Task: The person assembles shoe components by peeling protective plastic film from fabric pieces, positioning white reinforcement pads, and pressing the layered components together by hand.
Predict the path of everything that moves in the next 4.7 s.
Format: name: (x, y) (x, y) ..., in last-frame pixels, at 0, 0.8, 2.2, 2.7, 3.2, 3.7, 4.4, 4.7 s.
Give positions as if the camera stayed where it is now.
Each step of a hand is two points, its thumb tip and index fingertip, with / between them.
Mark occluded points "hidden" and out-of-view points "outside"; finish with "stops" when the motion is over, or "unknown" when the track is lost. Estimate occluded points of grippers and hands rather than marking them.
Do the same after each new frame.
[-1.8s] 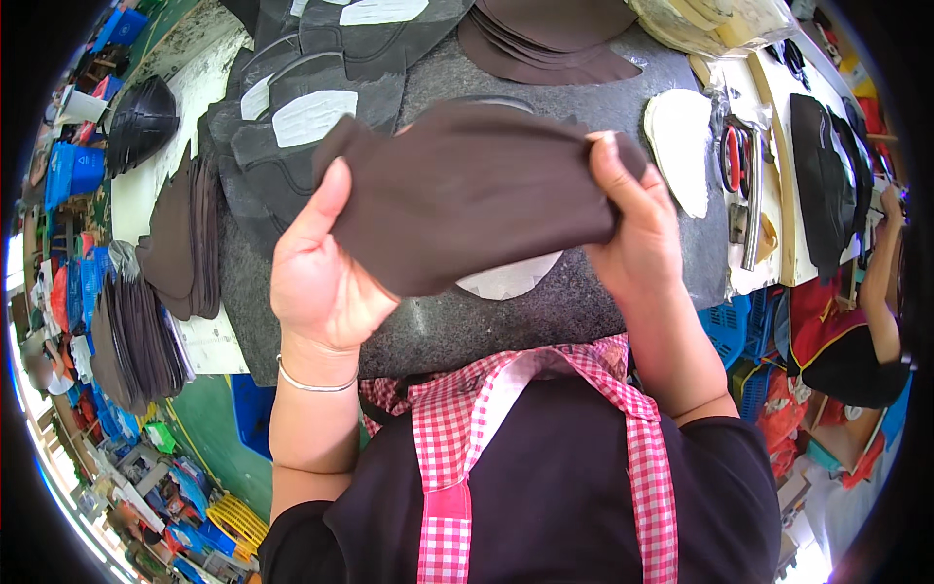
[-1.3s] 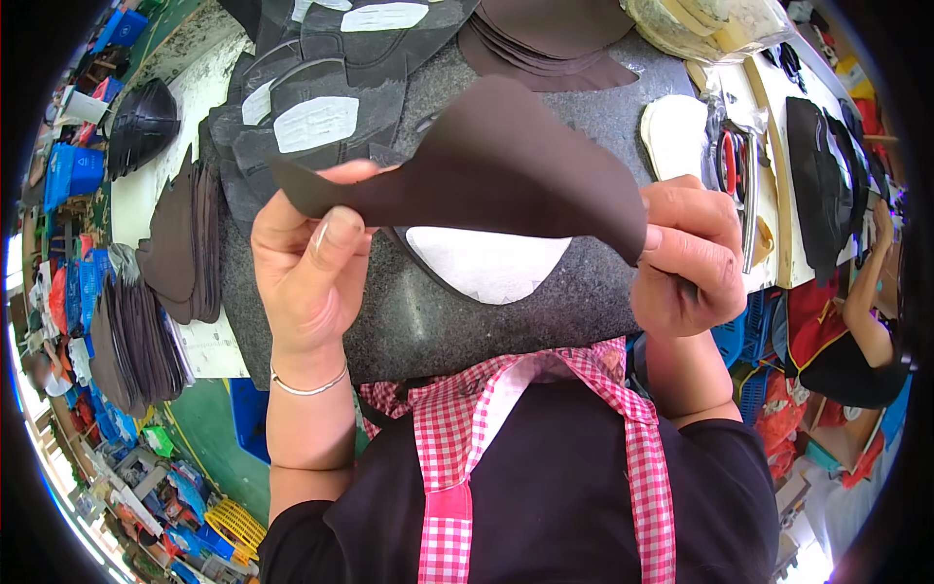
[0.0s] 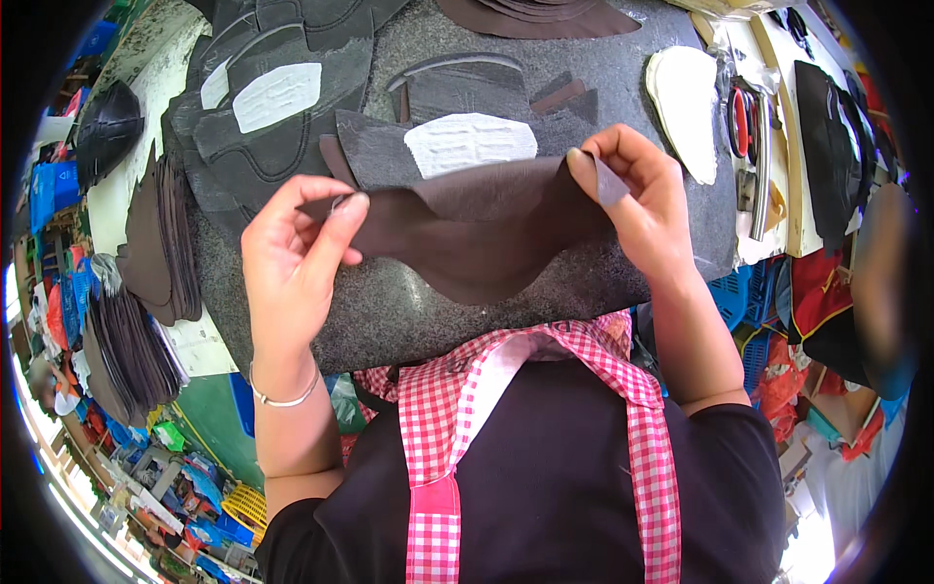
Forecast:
brown fabric lining piece: (474, 231) (469, 211) (473, 166) (473, 166) (473, 166) (473, 166) hidden hidden
black shoe upper with white patch: (283, 117) (283, 117) (271, 123) (272, 105) (216, 54) (204, 84) (464, 143) (464, 143)
left hand: (360, 203)/(353, 197) (381, 150)/(363, 158) (247, 204)/(235, 162) (296, 194)/(286, 142) (200, 129)/(196, 97) (183, 123)/(167, 108) (577, 249)/(606, 179) (635, 196)/(667, 145)
right hand: (572, 162)/(581, 170) (559, 135)/(573, 146) (584, 158)/(587, 112) (681, 146)/(694, 112) (692, 145)/(685, 120) (695, 156)/(692, 121) (686, 141)/(686, 125) (705, 124)/(705, 125)

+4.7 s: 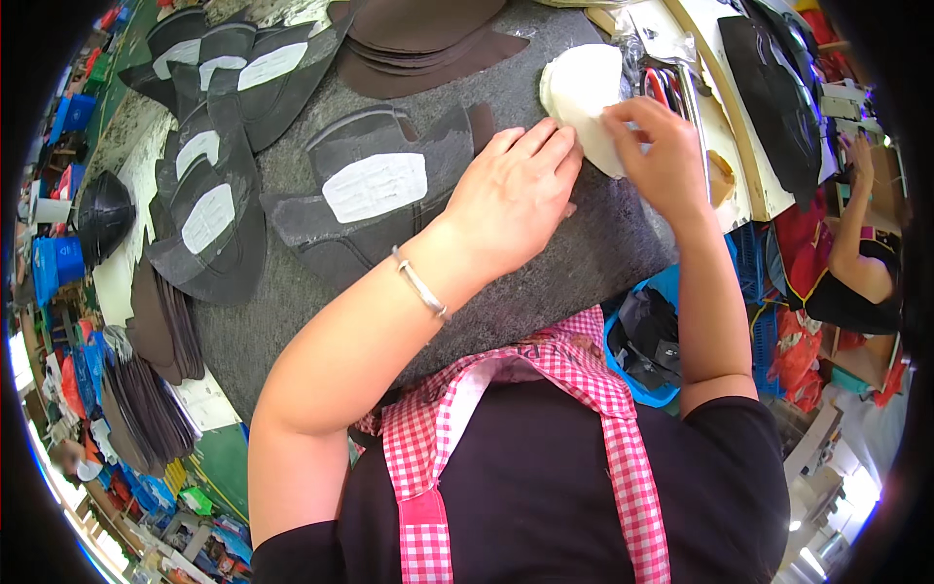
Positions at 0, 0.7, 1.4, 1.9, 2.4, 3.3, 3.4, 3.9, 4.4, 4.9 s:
white crescent reinforcement pad: (585, 99) (369, 151) (383, 262) (414, 250) (403, 287) stops
brown fabric lining piece: (420, 20) (420, 20) (420, 20) (420, 20) (396, 26) (362, 153) (368, 158) (357, 152) (337, 202) (425, 205)
clear plastic backing film: hidden hidden hidden hidden hidden hidden hidden hidden (321, 173) (312, 306)
left hand: (564, 206)/(582, 147) (379, 184)/(404, 154) (352, 259)/(346, 269) (365, 263)/(404, 232) (374, 249)/(396, 211) (399, 229)/(404, 230) (394, 237)/(396, 237) (336, 208)/(358, 173) (299, 176)/(326, 162) (240, 323)/(259, 301)
right hand: (622, 114)/(624, 115) (524, 154)/(478, 136) (438, 226)/(426, 187) (450, 142)/(466, 114) (433, 34)/(436, 22) (401, 224)/(399, 207) (407, 215)/(408, 204) (360, 201)/(365, 199) (389, 210)/(390, 204) (524, 63)/(516, 76)

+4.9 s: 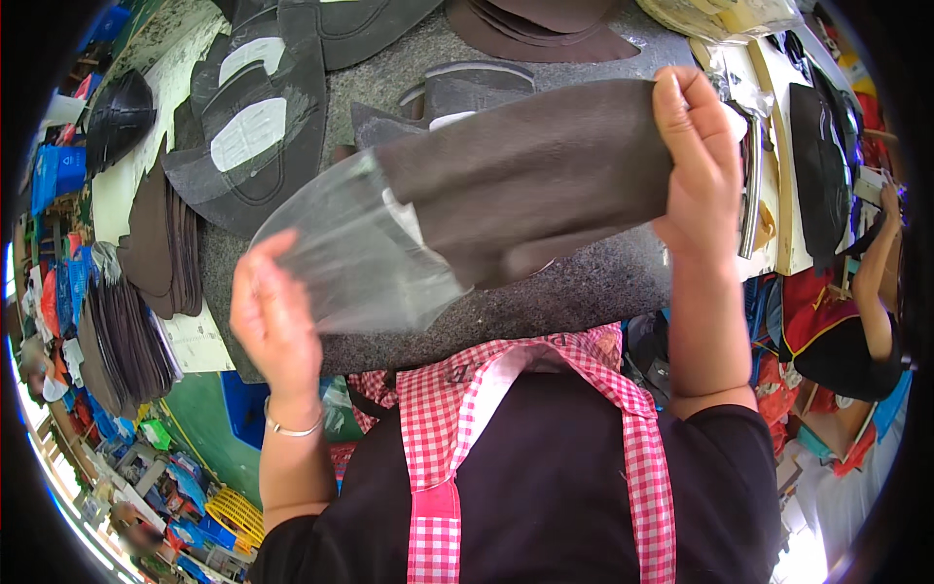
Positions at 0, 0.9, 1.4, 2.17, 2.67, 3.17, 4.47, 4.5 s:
brown fabric lining piece: (533, 178) (456, 162) (461, 165) (480, 260) (476, 209) (476, 211) (476, 170) (476, 170)
left hand: (262, 260)/(289, 239) (322, 100)/(458, 88) (311, 132)/(406, 83) (339, 283)/(307, 255) (364, 156)/(367, 159) (383, 146)/(364, 161) (227, 192)/(214, 170) (213, 192)/(200, 170)
right hand: (662, 78)/(646, 85) (607, 278)/(600, 194) (638, 119)/(580, 105) (610, 252)/(647, 225) (573, 140)/(575, 154) (561, 138)/(575, 145) (679, 185)/(698, 147) (680, 187)/(695, 149)

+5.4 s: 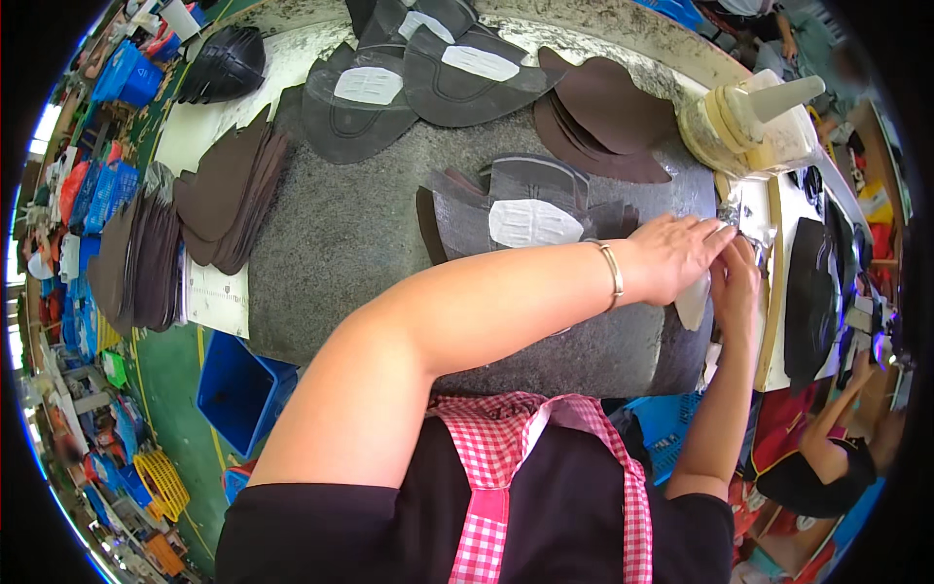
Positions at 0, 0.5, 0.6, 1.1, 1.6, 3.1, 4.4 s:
white crescent reinforcement pad: (693, 299) (695, 280) (699, 279) (760, 211) (608, 197) (614, 202) (630, 207)
left hand: (683, 275)/(725, 224) (668, 282)/(717, 214) (671, 280)/(718, 215) (683, 298)/(705, 269) (618, 264)/(616, 258) (626, 265)/(624, 263) (613, 289)/(605, 292)
right hand: (710, 259)/(718, 231) (706, 244)/(713, 225) (711, 243)/(716, 234) (790, 266)/(797, 254) (633, 274)/(633, 248) (644, 269)/(641, 258) (633, 294)/(637, 284)

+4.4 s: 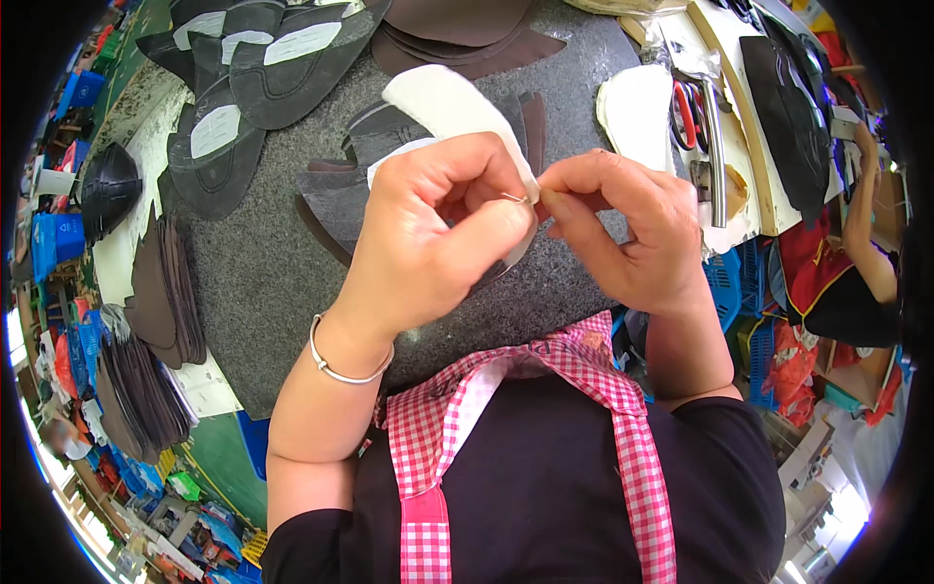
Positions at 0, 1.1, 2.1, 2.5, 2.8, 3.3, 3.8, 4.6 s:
white crescent reinforcement pad: (460, 109) (534, 139) (487, 147) (458, 156) (455, 163) (479, 241) (586, 110) (494, 124)
clear plastic backing film: hidden (457, 163) (489, 278) (517, 256) (524, 269) (471, 352) hidden hidden
left hand: (519, 210)/(510, 217) (417, 185)/(398, 208) (497, 257)/(493, 254) (496, 246)/(533, 210) (500, 261)/(525, 249) (478, 314)/(480, 311) (338, 471)/(330, 468) (443, 250)/(439, 223)
right hand: (552, 202)/(550, 188) (611, 141)/(604, 99) (547, 141)/(532, 139) (537, 194)/(499, 141) (528, 205)/(492, 152) (539, 209)/(518, 170) (646, 149)/(619, 118) (505, 196)/(522, 152)

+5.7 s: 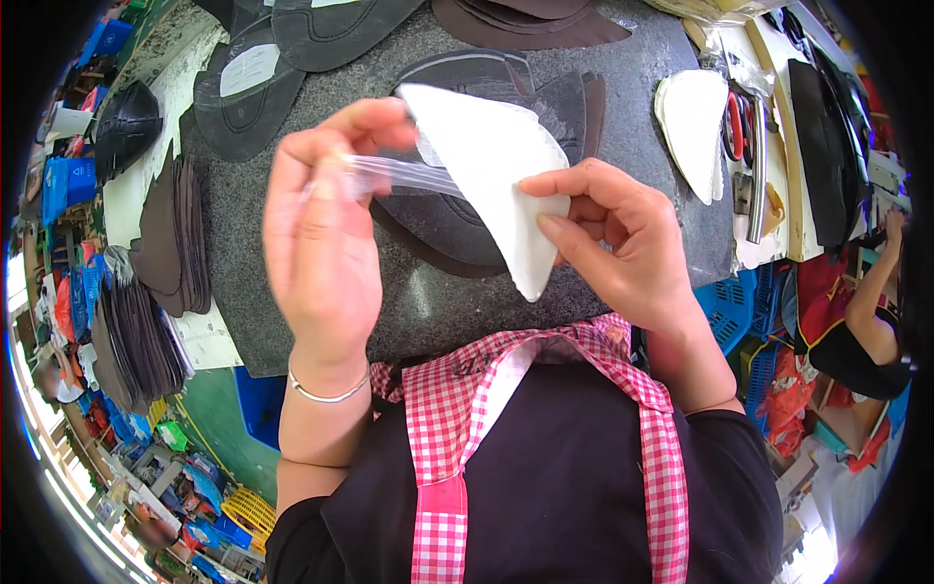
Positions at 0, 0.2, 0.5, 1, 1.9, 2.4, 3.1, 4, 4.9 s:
white crescent reinforcement pad: (499, 168) (507, 189) (480, 259) (554, 232) (485, 205) (509, 207) (483, 239) stops
clear plastic film strip: (397, 174) (368, 200) (325, 322) hidden hidden hidden hidden hidden hidden
brown fabric lining piece: outside outside outside hidden hidden outside (475, 83) (460, 98) (441, 136)
clear plastic backing film: hidden hidden hidden hidden hidden hidden hidden (479, 190) (427, 105)
left hand: (329, 147)/(353, 135) (239, 178)/(258, 178) (225, 277)/(239, 267) (395, 438)/(369, 245) (419, 221)/(419, 189) (439, 231)/(491, 207) (468, 168)/(481, 168) (454, 202)/(451, 201) (405, 102)/(424, 93)
right hand: (558, 223)/(537, 190) (608, 231)/(564, 205) (605, 265)/(552, 243) (612, 251)/(624, 219) (533, 205)/(553, 150) (538, 6)/outside (508, 176)/(493, 156) (485, 177)/(491, 164) (481, 168)/(496, 157)

